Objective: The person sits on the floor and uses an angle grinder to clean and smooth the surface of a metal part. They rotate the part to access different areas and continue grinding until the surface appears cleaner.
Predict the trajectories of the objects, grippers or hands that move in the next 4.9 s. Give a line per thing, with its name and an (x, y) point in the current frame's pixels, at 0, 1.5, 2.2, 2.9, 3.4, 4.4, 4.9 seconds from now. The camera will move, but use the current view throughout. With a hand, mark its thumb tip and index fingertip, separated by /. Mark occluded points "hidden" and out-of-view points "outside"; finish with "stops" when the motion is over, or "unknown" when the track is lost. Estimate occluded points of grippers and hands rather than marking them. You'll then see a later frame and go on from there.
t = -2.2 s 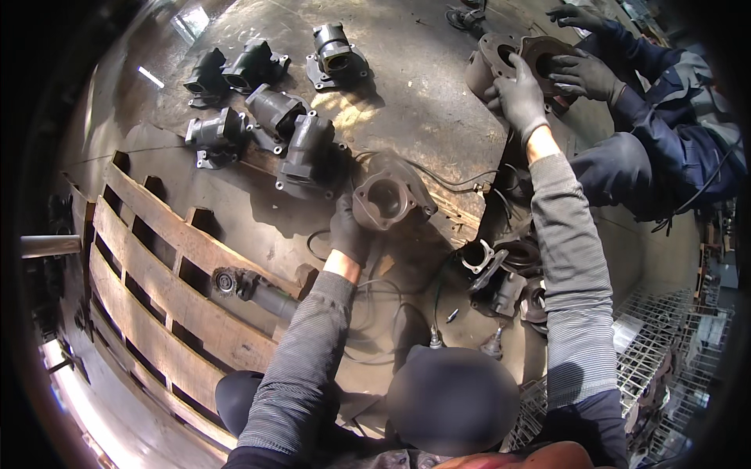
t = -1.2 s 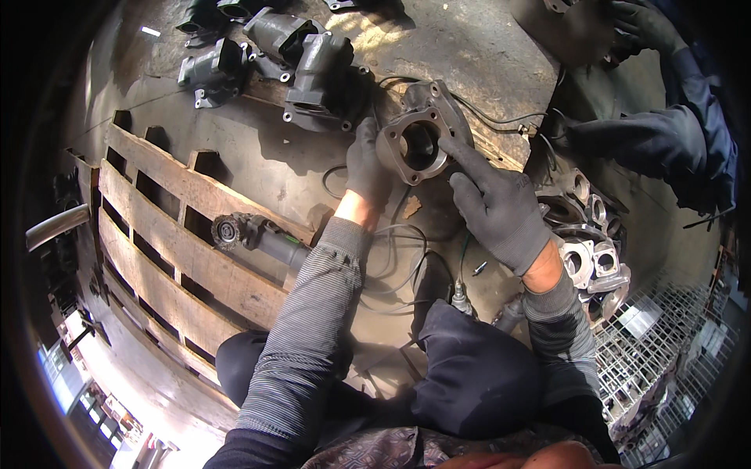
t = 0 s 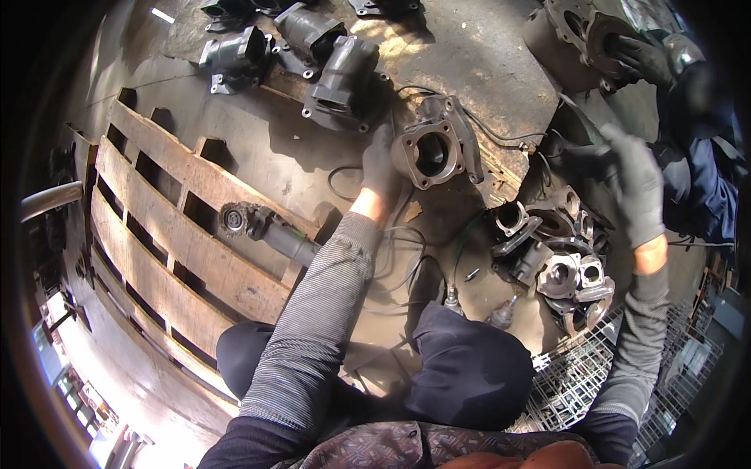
flanged cast metal housing: (435, 148) (419, 153) (434, 152) (429, 157) (449, 164) (437, 160) (432, 156)
slim metal rod tool with grey handle: (589, 127) (493, 165) (491, 179) (493, 178) (507, 225) (491, 191) (495, 183)
left hand: (390, 128)/(399, 135) (390, 127)/(401, 130) (404, 127)/(402, 124) (399, 126)/(400, 121) (413, 128)/(410, 113) (405, 127)/(402, 123) (404, 124)/(404, 128)
right hand: (616, 158)/(611, 129) (492, 166)/(496, 170) (492, 183)/(490, 181) (491, 175)/(494, 185) (491, 201)/(490, 206) (495, 190)/(495, 202) (494, 178)/(498, 189)

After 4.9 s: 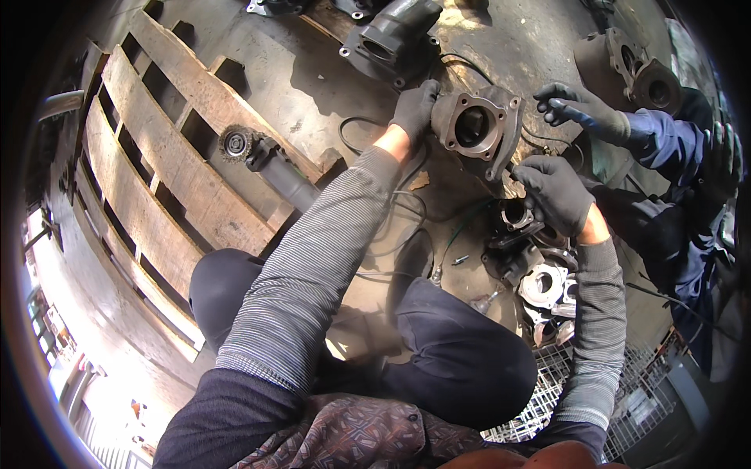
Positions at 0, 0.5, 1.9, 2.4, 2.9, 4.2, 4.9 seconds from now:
flanged cast metal housing: (476, 127) (481, 131) (611, 218) (629, 227) stops
slim metal rod tool with grey handle: (516, 175) (546, 206) (611, 199) (618, 175) (658, 213) (230, 130) (386, 154)
left hand: (439, 93)/(436, 97) (437, 94)/(434, 96) (523, 159)/(532, 176) (515, 155)/(514, 173) (412, 147)/(420, 124) (287, 55)/(302, 42) (410, 122)/(407, 106)
right hand: (518, 170)/(517, 182) (559, 250)/(560, 211) (628, 196)/(628, 192) (622, 162)/(629, 168) (669, 232)/(671, 216) (212, 248)/(239, 166) (365, 324)/(408, 181)

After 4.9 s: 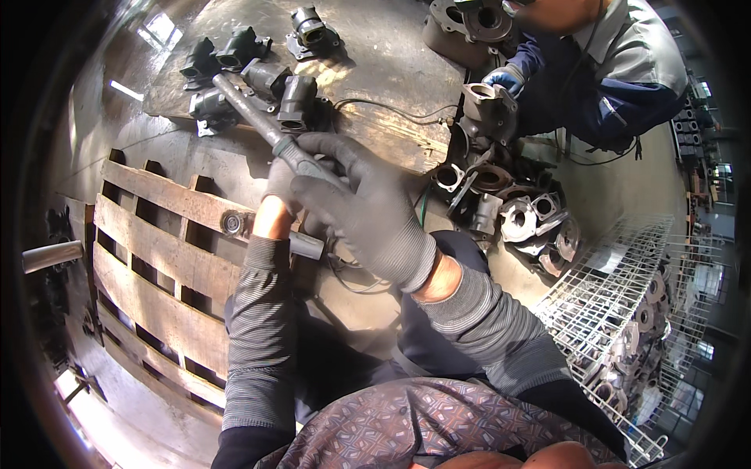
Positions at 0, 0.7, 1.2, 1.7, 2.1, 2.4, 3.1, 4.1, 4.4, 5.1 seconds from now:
flanged cast metal housing: (488, 111) (488, 111) (488, 111) (413, 138) (403, 137) (403, 136) (403, 135) (403, 137) (383, 156) (251, 309)
slim metal rod tool with grey handle: (279, 141) (303, 140) (302, 150) (321, 125) (460, 74) (465, 89) (432, 78) hidden hidden hidden
left hand: (326, 153)/(322, 147) (418, 175)/(403, 156) (444, 143)/(421, 91) (406, 154)/(391, 123) (401, 158)/(393, 123) (402, 158)/(393, 122) (404, 163)/(394, 123) (352, 162)/(333, 147) (200, 219)/(182, 198) (135, 414)/(133, 393)
right hand: (293, 189)/(299, 153) (321, 186)/(321, 155) (323, 195)/(321, 156) (350, 176)/(340, 144) (484, 85)/(475, 83) (489, 96)/(479, 91) (449, 80)/(444, 79) (400, 139)/(409, 131) (392, 153)/(390, 144) (251, 302)/(253, 293)

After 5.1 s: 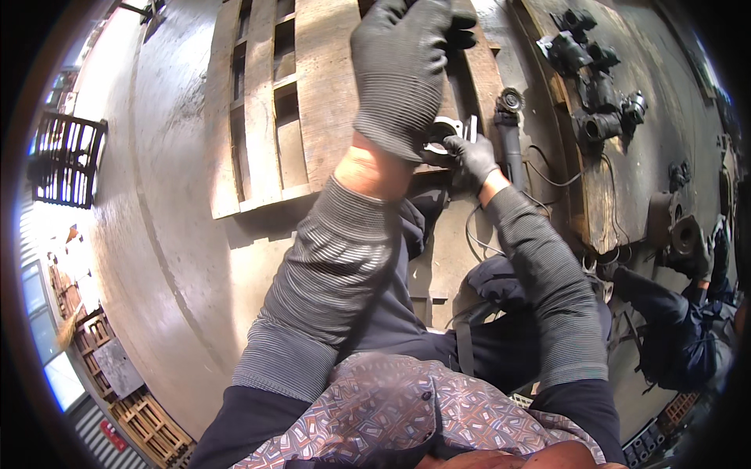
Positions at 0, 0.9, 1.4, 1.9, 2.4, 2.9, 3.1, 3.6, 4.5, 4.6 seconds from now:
flanged cast metal housing: (449, 141) (431, 137) (431, 137) (431, 137) (431, 137) (400, 148) (398, 149) (403, 150) (401, 160) (402, 161)
left hand: outside outside/(419, 13) (435, 48)/(430, 49) (420, 103)/(417, 101) (416, 173)/(412, 161) (371, 130)/(375, 145) (371, 132)/(377, 143) (386, 148)/(383, 148) (396, 150)/(392, 153) (396, 150)/(392, 154)
right hand: (447, 138)/(450, 136) (473, 138)/(469, 140) (580, 222)/(563, 200) (590, 187)/(572, 153) (461, 155)/(464, 133) (419, 133)/(419, 141) (415, 135)/(417, 141) (436, 155)/(430, 154) (431, 162)/(424, 170) (431, 163)/(424, 169)

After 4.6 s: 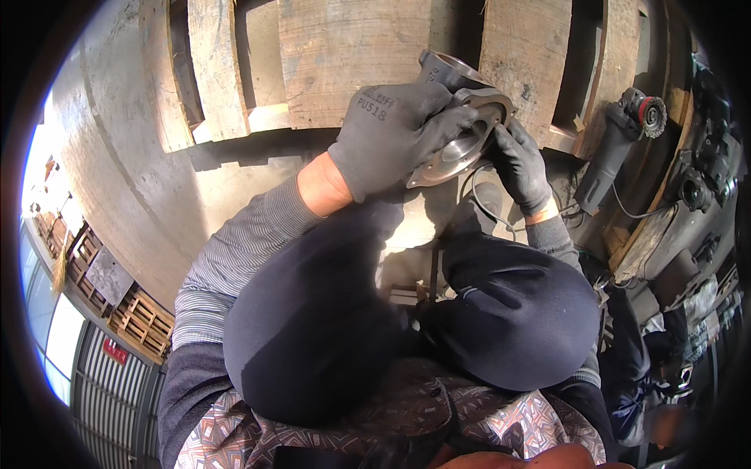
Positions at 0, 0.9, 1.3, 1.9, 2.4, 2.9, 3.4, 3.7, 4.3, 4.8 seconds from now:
flanged cast metal housing: (461, 127) (468, 117) (466, 121) (466, 125) (450, 116) (461, 117) (456, 108) (457, 109) (461, 126) (464, 109)
left hand: (463, 121)/(449, 113) (424, 89)/(444, 94) (423, 88)/(443, 94) (432, 105)/(439, 87) (400, 81)/(407, 90) (418, 84)/(418, 92) (430, 78)/(430, 74) (433, 91)/(428, 73) (428, 114)/(424, 87) (428, 85)/(426, 70)
right hand: (500, 128)/(484, 125) (525, 89)/(515, 69) (519, 97)/(510, 81) (521, 111)/(510, 82) (499, 125)/(504, 76) (507, 126)/(516, 82) (496, 121)/(495, 92) (498, 127)/(493, 103) (495, 145)/(492, 121) (496, 120)/(490, 99)

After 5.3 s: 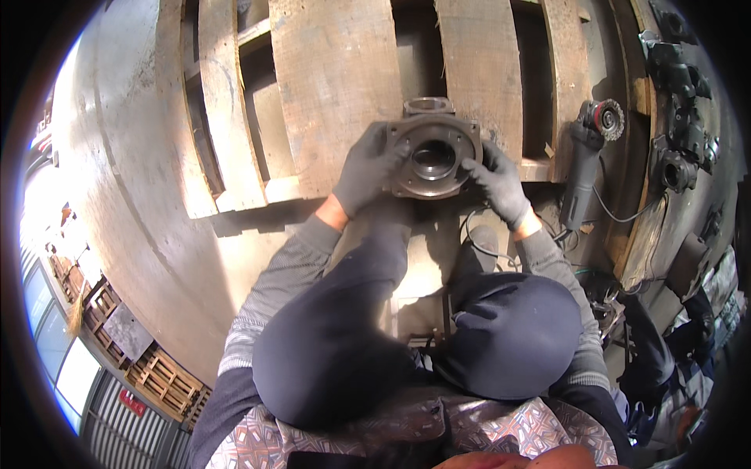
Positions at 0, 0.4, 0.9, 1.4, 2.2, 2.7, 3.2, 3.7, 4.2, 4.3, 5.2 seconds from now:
dark straight grinder with wire brush tip: hidden hidden hidden (521, 335) (513, 314) (631, 378) (579, 468) (643, 322) (560, 207) (556, 202) (513, 208)
left hand: (406, 144)/(403, 126) (407, 142)/(405, 129) (389, 147)/(388, 136) (178, 159)/(190, 110) outside (565, 449)/(584, 424) (590, 429)/(643, 347) (569, 259)/(648, 154) (463, 106)/(545, 107) (476, 123)/(548, 127) (464, 164)/(515, 154)
right hand: (466, 157)/(464, 139) (469, 154)/(466, 136) (488, 178)/(486, 156) (508, 318)/(504, 324) (507, 311)/(506, 312) (586, 396)/(627, 378) outside (629, 417)/(709, 345) (531, 342)/(689, 264) (538, 321)/(649, 205) (497, 277)/(547, 193)

